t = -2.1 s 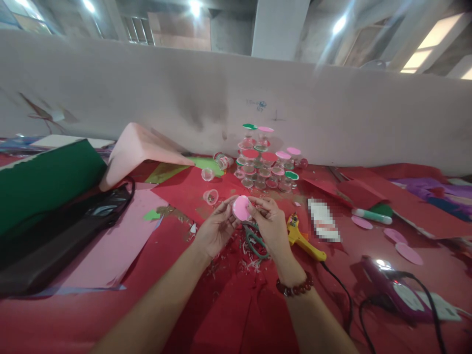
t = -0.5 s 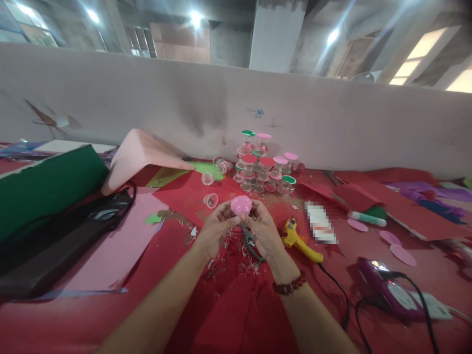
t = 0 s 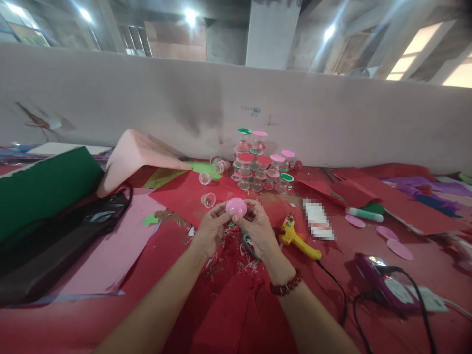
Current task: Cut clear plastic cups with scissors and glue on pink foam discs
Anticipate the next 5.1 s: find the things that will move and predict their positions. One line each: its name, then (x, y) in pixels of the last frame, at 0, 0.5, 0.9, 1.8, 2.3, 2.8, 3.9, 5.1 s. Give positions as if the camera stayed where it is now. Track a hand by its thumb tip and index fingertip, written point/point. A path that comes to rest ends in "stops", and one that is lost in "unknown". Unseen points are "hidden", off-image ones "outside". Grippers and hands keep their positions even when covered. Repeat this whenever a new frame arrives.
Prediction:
right hand: (234, 217)/(242, 204) (247, 208)/(243, 206) (245, 211)/(243, 211) (247, 211)/(245, 210) (246, 212)/(243, 211) (247, 213)/(242, 211) (246, 213)/(242, 214) (244, 215)/(242, 216)

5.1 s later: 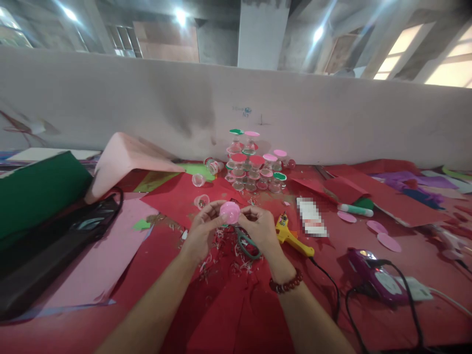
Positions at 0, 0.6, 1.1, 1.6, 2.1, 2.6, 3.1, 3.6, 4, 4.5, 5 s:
clear plastic cup with pink foam disc: (230, 212) (233, 214) (233, 216) (229, 214) (227, 211) (235, 215) (233, 218) (234, 220) (233, 223) (228, 214) (224, 213)
left hand: (227, 215)/(226, 204) (228, 216)/(226, 205) (233, 220)/(232, 206) (230, 221)/(230, 201) (225, 215)/(225, 201) (226, 212)/(232, 205) (228, 215)/(231, 212) (228, 215)/(227, 226) (231, 214)/(233, 205) (224, 212)/(225, 204) (216, 206)/(219, 206)
right hand: (237, 216)/(235, 217) (241, 214)/(243, 208) (242, 213)/(243, 205) (240, 213)/(242, 205) (250, 203)/(250, 214) (242, 208)/(240, 213) (241, 210)/(239, 215) (242, 210)/(242, 218) (241, 208)/(240, 217) (238, 211)/(238, 219) (250, 203)/(247, 219)

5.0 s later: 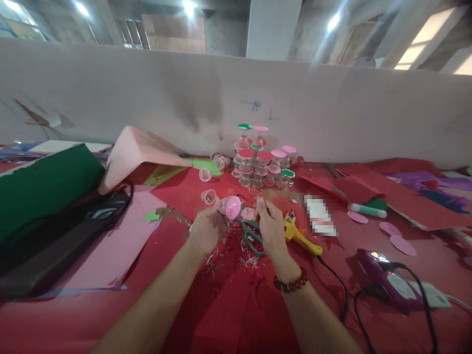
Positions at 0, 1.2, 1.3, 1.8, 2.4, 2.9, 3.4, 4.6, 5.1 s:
left hand: (224, 201)/(227, 200) (231, 206)/(232, 205) (230, 206)/(232, 205) (230, 204)/(230, 198) (234, 212)/(231, 192) (238, 214)/(235, 199) (239, 215)/(237, 203) (231, 204)/(231, 189) (229, 204)/(232, 193)
right hand: (258, 198)/(254, 215) (246, 207)/(247, 211) (247, 207)/(247, 211) (245, 210)/(239, 209) (249, 204)/(248, 208) (247, 205)/(244, 204) (247, 206)/(244, 205) (242, 206)/(243, 210) (244, 207)/(243, 214)

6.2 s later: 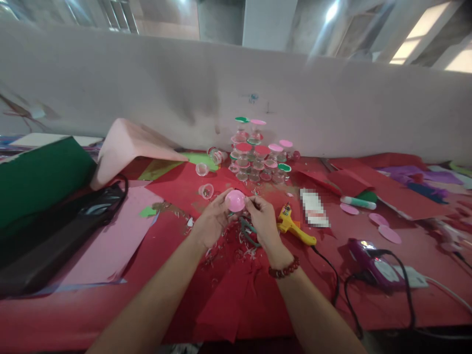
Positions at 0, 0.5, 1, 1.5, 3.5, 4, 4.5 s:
clear plastic cup with pink foam disc: (235, 201) (228, 202) (230, 202) (227, 210) (182, 216) stops
left hand: (231, 200)/(234, 189) (232, 200)/(231, 191) (230, 197)/(228, 187) (232, 201)/(229, 198) (207, 177)/(202, 179) unknown
right hand: (246, 198)/(244, 205) (238, 202)/(238, 213) (239, 209)/(237, 216) (297, 234)/(293, 220) (289, 289)/(284, 276) unknown

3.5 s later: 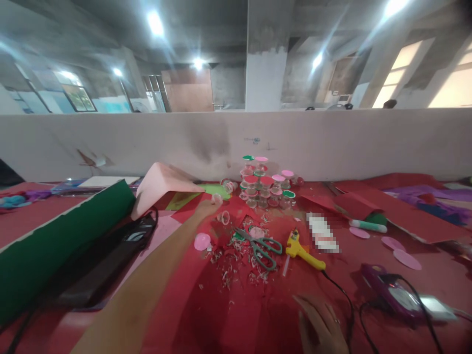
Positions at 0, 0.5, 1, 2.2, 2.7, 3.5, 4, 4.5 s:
small clear plastic cup: (217, 201) hidden hidden (248, 248) (248, 227) (249, 228) (243, 223) (250, 226)

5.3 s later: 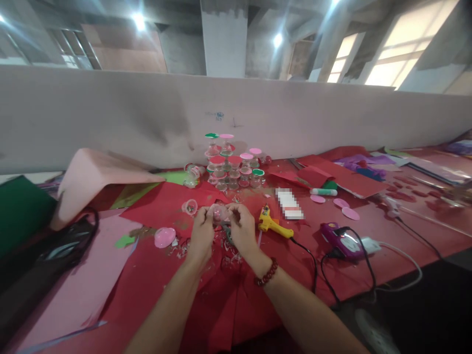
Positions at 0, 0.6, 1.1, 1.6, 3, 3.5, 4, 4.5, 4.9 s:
left hand: (214, 210)/(216, 213) (214, 210)/(214, 216) (212, 213)/(215, 217) (208, 211)/(211, 217) (211, 212)/(215, 213) (202, 207)/(203, 211) (211, 212)/(215, 208) (222, 211)/(219, 202) (213, 210)/(213, 201)
right hand: (229, 212)/(226, 212) (233, 208)/(231, 211) (231, 208)/(233, 212) (234, 205)/(232, 207) (216, 221)/(215, 211) (214, 223)/(217, 210) (218, 219)/(223, 204) (223, 219)/(225, 202) (225, 221)/(224, 201)

